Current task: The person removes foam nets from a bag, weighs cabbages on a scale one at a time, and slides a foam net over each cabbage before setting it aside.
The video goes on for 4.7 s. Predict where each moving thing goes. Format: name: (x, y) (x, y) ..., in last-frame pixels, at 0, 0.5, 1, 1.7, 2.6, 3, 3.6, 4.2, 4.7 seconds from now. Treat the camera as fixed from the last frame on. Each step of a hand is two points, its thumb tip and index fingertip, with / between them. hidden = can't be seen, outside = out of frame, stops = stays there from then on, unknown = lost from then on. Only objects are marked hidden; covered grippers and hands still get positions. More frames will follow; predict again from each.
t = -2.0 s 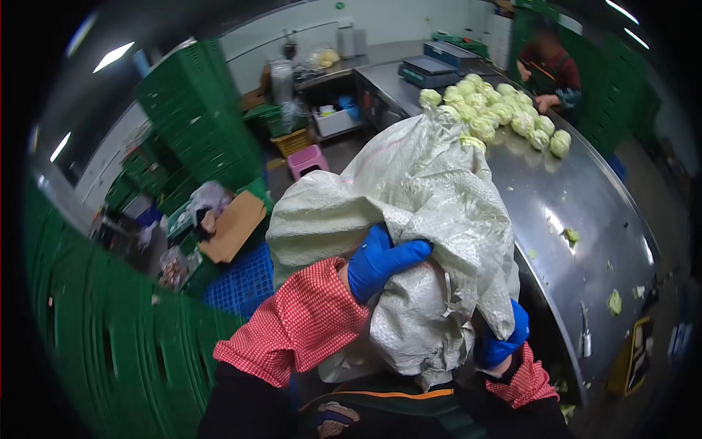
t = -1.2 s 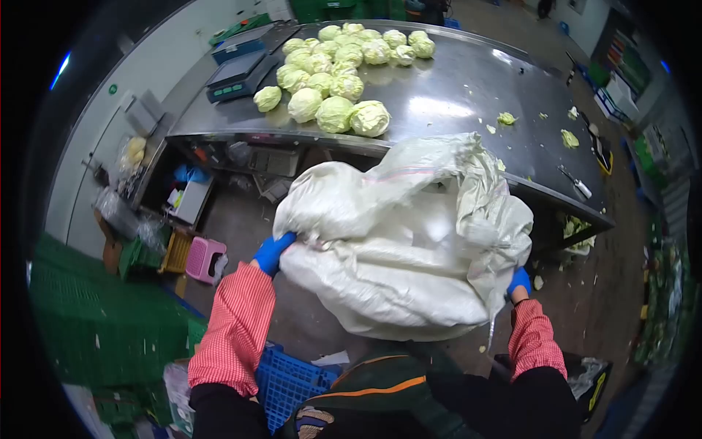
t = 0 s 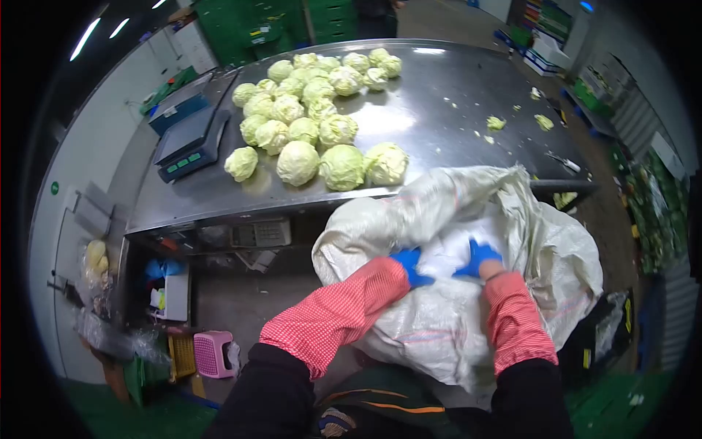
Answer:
bundle of white foam nets: (450, 250) (436, 288) (424, 308) (397, 291) (373, 105) (375, 96) (374, 110) stops
white foam net: hidden hidden hidden hidden hidden hidden (245, 63) (213, 150) (205, 164)
left hand: (436, 281)/(426, 253) (420, 297)/(419, 282) (363, 306)/(375, 285) (361, 257)/(365, 256) (280, 96)/(309, 89) (254, 112)/(261, 116) (215, 129)/(221, 124) (219, 144)/(228, 142) (233, 150)/(237, 152)
right hand: (454, 271)/(472, 237) (437, 294)/(434, 288) (445, 307)/(448, 295) (379, 277)/(379, 276) (275, 120)/(293, 100) (324, 70)/(349, 70) (246, 81)/(259, 71) (219, 135)/(233, 126) (229, 141)/(232, 142)

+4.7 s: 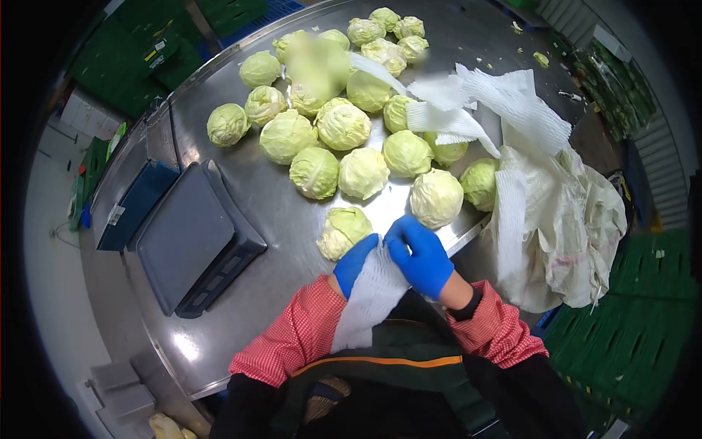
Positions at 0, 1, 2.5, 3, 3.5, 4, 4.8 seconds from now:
white foam net: (371, 294) (426, 209) (176, 122) (199, 116) stops
white foam net: (375, 72) (375, 72) (375, 72) (359, 61) (318, 241) (306, 257) (309, 159)
pale green cabbage: (437, 198) (431, 194) (175, 122) (200, 117) stops
left hand: (376, 237)/(392, 237) (394, 201)/(411, 210) (151, 127)/(171, 124) (227, 90)/(220, 77) (316, 166)/(328, 165) (284, 183)/(300, 171) (280, 178)/(277, 172)
right hand: (392, 235)/(397, 233) (458, 189)/(456, 186) (277, 161)/(285, 160) (355, 66)/(360, 58) (322, 160)/(327, 153) (301, 172)/(306, 168) (308, 121)/(307, 125)

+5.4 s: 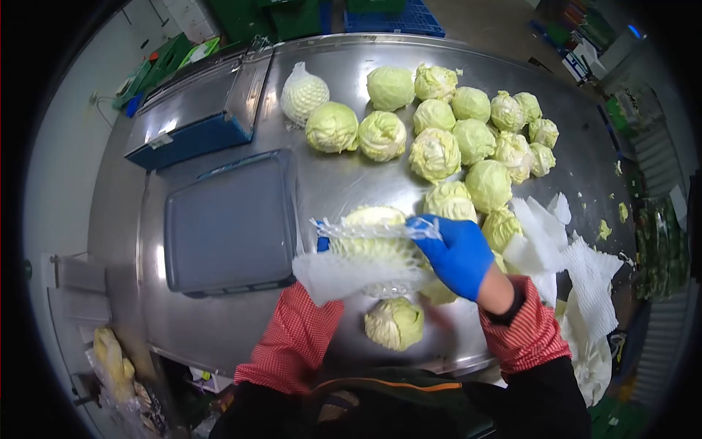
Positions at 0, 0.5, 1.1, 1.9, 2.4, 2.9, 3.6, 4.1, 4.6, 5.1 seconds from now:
white foam net: (364, 261) (406, 343) (337, 181) (252, 149) stops
white foam net: hidden hidden hidden hidden (517, 240) (375, 313) (338, 268) (361, 151) (338, 236) (328, 123)
pale green cabbage: (373, 236) (412, 343) (339, 184) (252, 149) stops
left hand: (376, 246)/(402, 238) (355, 310)/(381, 308) (266, 194)/(254, 166) (322, 182)/(324, 165) (457, 248)/(460, 240) (427, 264)/(431, 255) (331, 200)/(330, 205) (323, 175)/(330, 183) (321, 187)/(346, 188) (300, 119)/(298, 127)
right hand: (414, 239)/(409, 231) (433, 301)/(415, 294) (382, 168)/(350, 167) (398, 170)/(413, 152) (532, 227)/(534, 225) (438, 262)/(443, 256) (351, 223)/(350, 229) (378, 174)/(373, 167) (360, 236)/(346, 224) (344, 86)/(354, 89)

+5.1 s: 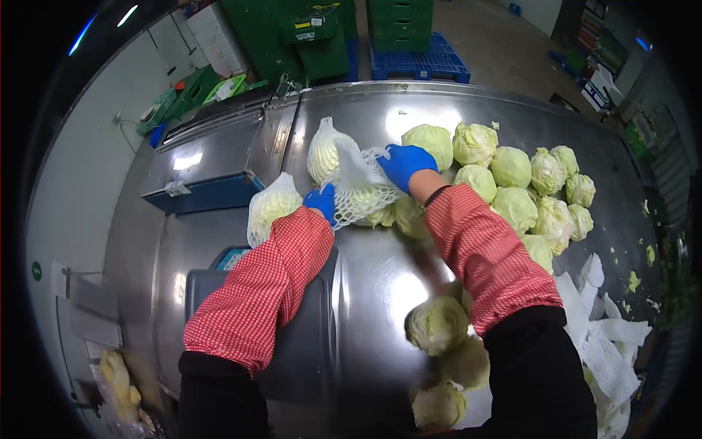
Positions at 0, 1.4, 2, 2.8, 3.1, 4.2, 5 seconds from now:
white foam net: (360, 187) (413, 372) (354, 214) stops
pale green cabbage: (367, 201) (411, 377) (354, 214) stops
pale green cabbage: (493, 294) (493, 294) (493, 294) (301, 353) (279, 353) stops
left hand: (330, 187)/(327, 193) (367, 371)/(366, 345) (408, 290)/(415, 270) (283, 359)/(264, 318) (240, 360)/(222, 329) (322, 430)/(341, 430) (309, 423)/(337, 419)
right hand: (380, 156)/(390, 158) (446, 371)/(416, 363) (402, 260)/(408, 242) (326, 390)/(349, 340) (449, 388)/(461, 355) outside outside

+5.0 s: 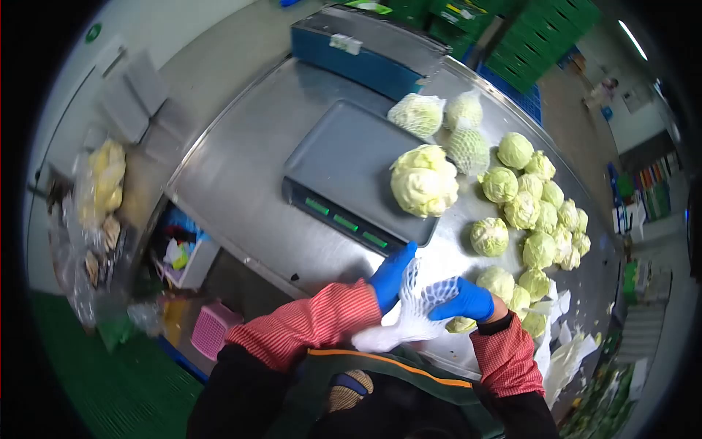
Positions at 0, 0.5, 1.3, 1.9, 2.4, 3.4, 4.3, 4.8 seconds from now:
white foam net: (411, 313) (410, 190) (432, 316) (470, 129) (444, 92) stops
pale green cabbage: (423, 181) (418, 184) (441, 324) (473, 128) (444, 94) stops
pale green cabbage: (489, 236) (489, 236) (489, 236) (489, 236) (489, 236) (487, 236) (461, 206) (467, 207)
digital scale with grey tray: (360, 178) (360, 178) (360, 178) (368, 174) (363, 185) (387, 192) (422, 227) (422, 227)
left hand: (419, 248)/(437, 256) (390, 149)/(382, 161) (440, 262)/(452, 271) (349, 104)/(334, 86) (321, 133)/(318, 153) (306, 132)/(306, 136) (395, 301)/(396, 313) (402, 245)/(401, 260)
right hand: (432, 311)/(420, 291) (455, 184)/(449, 185) (470, 294)/(451, 286) (507, 136)/(486, 126) (470, 206)/(471, 205) (500, 226)/(519, 226) (475, 197)/(481, 188) (511, 255)/(505, 248)

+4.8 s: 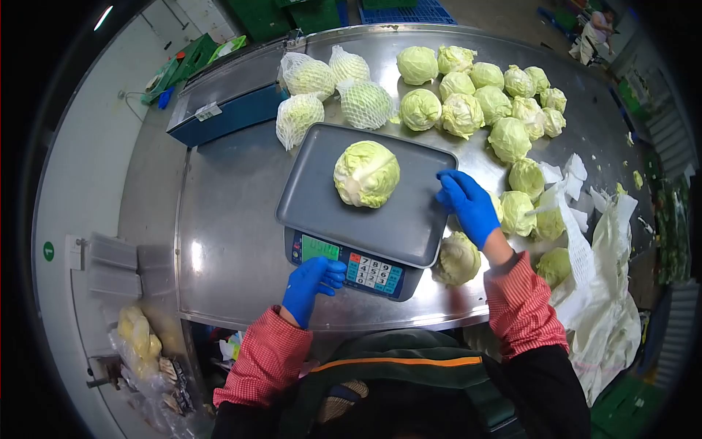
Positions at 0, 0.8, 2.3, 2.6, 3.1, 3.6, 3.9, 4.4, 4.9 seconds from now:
white foam net: hidden hidden hidden hidden hidden hidden hidden (558, 176) (534, 192)
left hand: (321, 258)/(337, 266) (395, 200)/(366, 137) (391, 202)/(358, 145) (394, 204)/(361, 148) (391, 197)/(364, 143) (390, 199)/(357, 142) (386, 191)/(358, 143) (390, 188)/(345, 143) (494, 235)/(490, 211)
right hand: (448, 184)/(442, 179) (393, 181)/(396, 174) (447, 236)/(446, 231) (393, 184)/(396, 180) (395, 178)/(397, 173) (395, 187)/(402, 183) (383, 185)/(389, 178) (546, 184)/(572, 168) (544, 204)/(547, 199)

